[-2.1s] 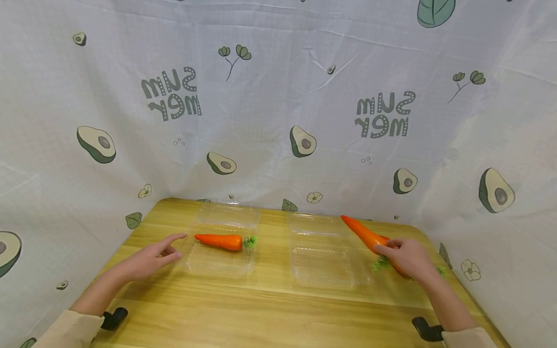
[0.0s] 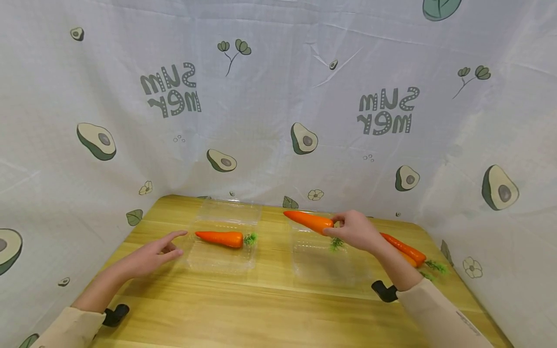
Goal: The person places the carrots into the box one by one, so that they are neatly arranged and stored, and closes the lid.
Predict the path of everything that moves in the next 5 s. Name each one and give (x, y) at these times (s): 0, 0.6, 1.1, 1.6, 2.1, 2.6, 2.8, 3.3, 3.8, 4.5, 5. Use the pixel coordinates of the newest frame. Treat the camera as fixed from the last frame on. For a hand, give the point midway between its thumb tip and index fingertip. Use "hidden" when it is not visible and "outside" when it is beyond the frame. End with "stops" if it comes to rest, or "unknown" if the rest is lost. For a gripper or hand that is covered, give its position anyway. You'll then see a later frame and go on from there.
orange carrot with green top: (312, 221) (292, 219) (279, 219) (260, 221) (240, 227) (227, 236) (221, 241) (214, 249) (211, 252) stops
right hand: (337, 231) (318, 228) (306, 226) (286, 226) (268, 232) (254, 238) (248, 241) (245, 250) stops

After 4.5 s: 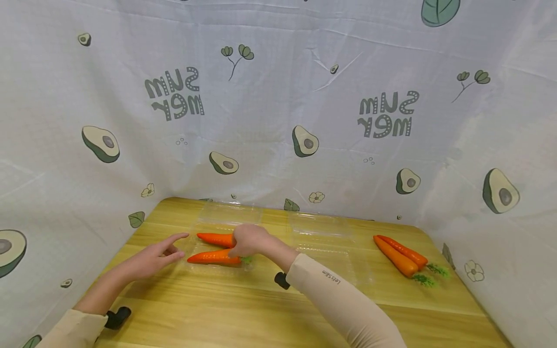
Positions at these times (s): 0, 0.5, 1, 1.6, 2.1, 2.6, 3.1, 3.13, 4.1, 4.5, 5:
left hand: (195, 247) (196, 246) (196, 245) (201, 237) (220, 240) (243, 246) (266, 252) (268, 253) (298, 263) (302, 265) (305, 266)
right hand: (243, 257) (245, 253) (258, 247) (281, 241) (304, 239) (324, 237) (341, 238) (342, 238) (371, 244) (383, 245) (397, 248)

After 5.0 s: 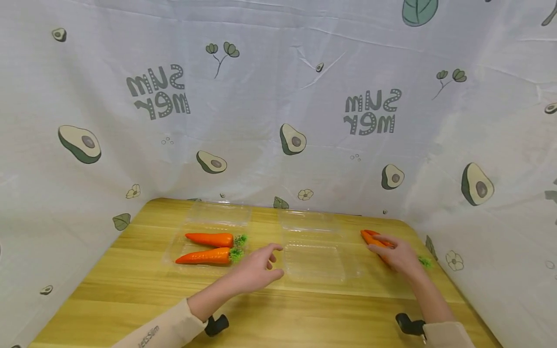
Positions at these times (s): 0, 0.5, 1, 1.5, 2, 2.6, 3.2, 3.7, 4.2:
right hand: (383, 242) (393, 244) (401, 246) (407, 250) (409, 254) (405, 253) (407, 256) (403, 260) (407, 266)

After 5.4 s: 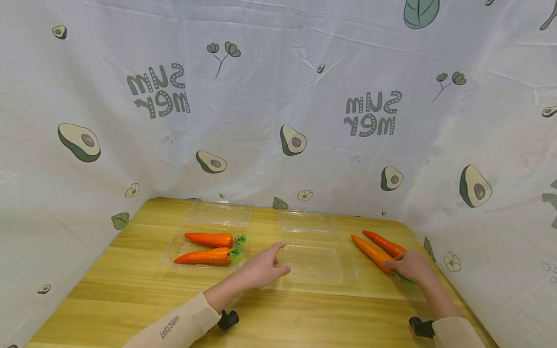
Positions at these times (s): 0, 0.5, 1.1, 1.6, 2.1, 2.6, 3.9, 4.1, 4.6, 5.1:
light orange carrot with green top: (375, 255) (375, 252) (373, 244) (369, 239) (363, 236) (353, 235) (330, 239) (327, 240) (321, 242) (316, 247)
right hand: (401, 267) (402, 263) (402, 254) (398, 249) (390, 246) (379, 245) (355, 249) (352, 249) (347, 249) (341, 250)

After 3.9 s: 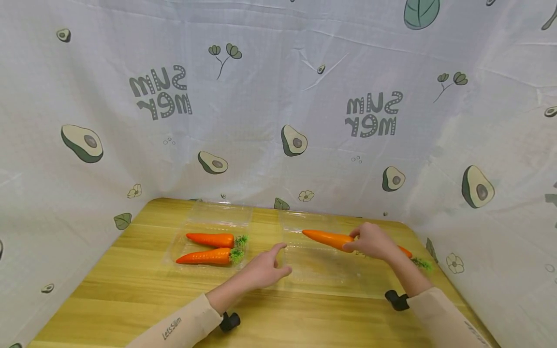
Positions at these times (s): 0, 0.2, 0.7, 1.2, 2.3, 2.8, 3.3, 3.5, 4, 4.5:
light orange carrot with green top: (331, 240) (328, 240) (322, 243) (316, 247) stops
right hand: (356, 250) (353, 250) (348, 250) (343, 251) (340, 252) (338, 246) (343, 243) (348, 241) (364, 236) (380, 236)

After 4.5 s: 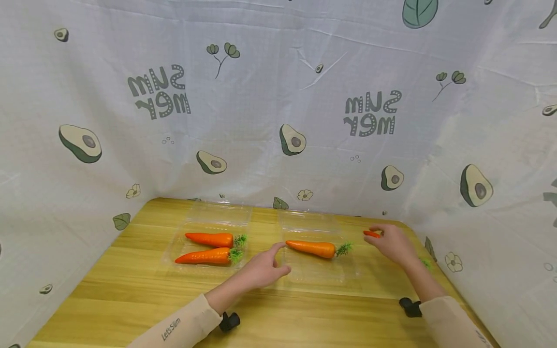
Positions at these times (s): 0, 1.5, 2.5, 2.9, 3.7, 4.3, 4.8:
dark orange carrot with green top: (373, 234) (373, 234) (373, 234) (373, 234) (390, 246) stops
right hand: (378, 236) (405, 244) (413, 252) (416, 252) (418, 255) stops

